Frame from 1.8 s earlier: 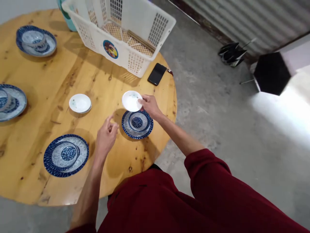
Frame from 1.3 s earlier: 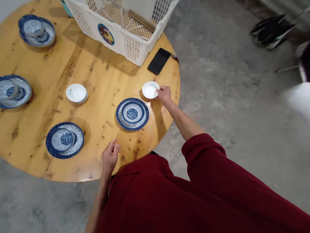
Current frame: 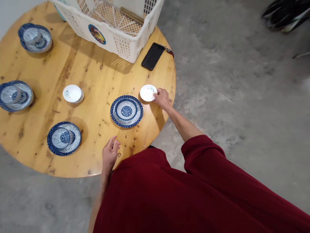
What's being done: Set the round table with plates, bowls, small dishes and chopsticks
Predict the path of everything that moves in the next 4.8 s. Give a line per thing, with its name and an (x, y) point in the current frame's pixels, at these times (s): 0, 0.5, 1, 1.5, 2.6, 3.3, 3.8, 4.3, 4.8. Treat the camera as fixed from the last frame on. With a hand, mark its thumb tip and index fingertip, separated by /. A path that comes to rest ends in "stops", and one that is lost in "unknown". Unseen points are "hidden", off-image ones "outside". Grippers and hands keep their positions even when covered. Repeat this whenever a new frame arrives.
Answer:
small white dish with green motif: (148, 93) (148, 93) (148, 93) (147, 94) (148, 97) (150, 95) (152, 98) stops
left hand: (117, 140)/(117, 137) (115, 143)/(114, 140) (118, 149)/(118, 146) (100, 167)/(100, 161) (104, 167)/(104, 161) (106, 164)/(105, 158) (102, 179)/(105, 172) (65, 220)/(72, 207) (46, 213)/(56, 200)
right hand: (154, 95)/(152, 94) (162, 97)/(160, 98) (149, 121)/(146, 120) (152, 99)/(151, 100) (154, 102)/(152, 102) (155, 101)/(153, 102) (151, 117)/(150, 116) (104, 150)/(106, 151) (104, 146)/(107, 148)

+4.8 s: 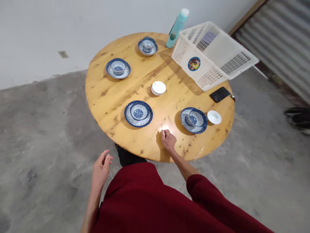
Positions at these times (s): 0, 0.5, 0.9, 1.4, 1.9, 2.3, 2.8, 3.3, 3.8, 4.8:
small white dish with green motif: (158, 87) (158, 87) (158, 87) (159, 86) (161, 89) (176, 99) (165, 121) stops
left hand: (110, 155)/(110, 151) (108, 121)/(110, 122) (112, 110)/(115, 112) (114, 97)/(117, 101) (115, 87)/(119, 91) (134, 91)/(138, 95) (126, 104)/(128, 108) (123, 104)/(125, 107) stops
right hand: (163, 131)/(162, 135) (164, 128)/(163, 133) (166, 119)/(163, 123) (161, 87)/(159, 92) (163, 91)/(162, 92) (176, 101)/(175, 103) (166, 127)/(165, 126) stops

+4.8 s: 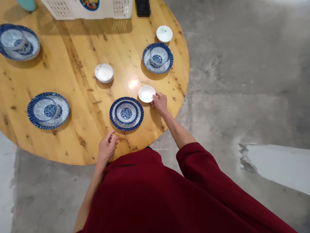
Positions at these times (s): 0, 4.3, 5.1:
small white dish with floral rim: hidden (105, 79) (105, 136)
left hand: (116, 135)/(116, 132) (83, 146)/(85, 144) (100, 142)/(103, 145)
right hand: (153, 95)/(151, 95) (110, 81)/(110, 85) (115, 133)/(115, 133)

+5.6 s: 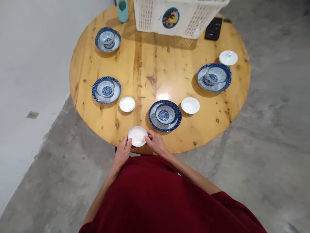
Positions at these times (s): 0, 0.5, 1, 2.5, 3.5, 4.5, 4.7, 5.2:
small white dish with floral rim: (138, 136) (75, 150) (61, 131) (95, 57) (100, 58) stops
left hand: (133, 138)/(132, 141) (72, 152)/(79, 152) (59, 134)/(68, 133) (95, 58)/(96, 62) (101, 59)/(100, 63) (98, 55)/(97, 60) (98, 55)/(98, 60) (90, 57)/(92, 61)
right hand: (146, 137)/(144, 138) (93, 149)/(92, 150) (79, 133)/(80, 133) (100, 67)/(102, 68) (102, 69)/(104, 69) (97, 69)/(98, 71) (82, 73)/(85, 75) (76, 93)/(82, 99)

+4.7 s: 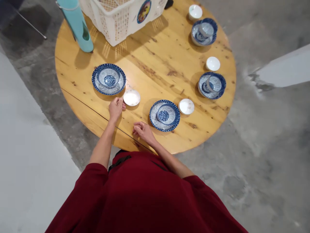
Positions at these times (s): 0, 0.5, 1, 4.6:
left hand: (121, 98)/(123, 102) (121, 106)/(123, 109) (167, 132)/(164, 130) outside
right hand: (135, 126)/(134, 125) (161, 143)/(160, 143) (208, 161)/(200, 158) unknown

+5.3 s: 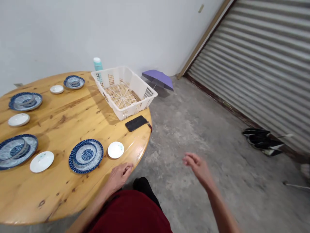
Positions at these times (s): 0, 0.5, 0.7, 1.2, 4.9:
bundle of wooden chopsticks: (136, 96) (136, 96) (136, 96) (138, 98) (137, 133)
left hand: (131, 168)/(133, 170) (128, 149)/(127, 151) (132, 146)/(130, 147) (131, 142)/(129, 142) (142, 134)/(138, 141)
right hand: (185, 157)/(183, 156) (146, 91)/(145, 91) (141, 96)/(142, 96) (137, 104)/(137, 102) (141, 138)/(138, 134)

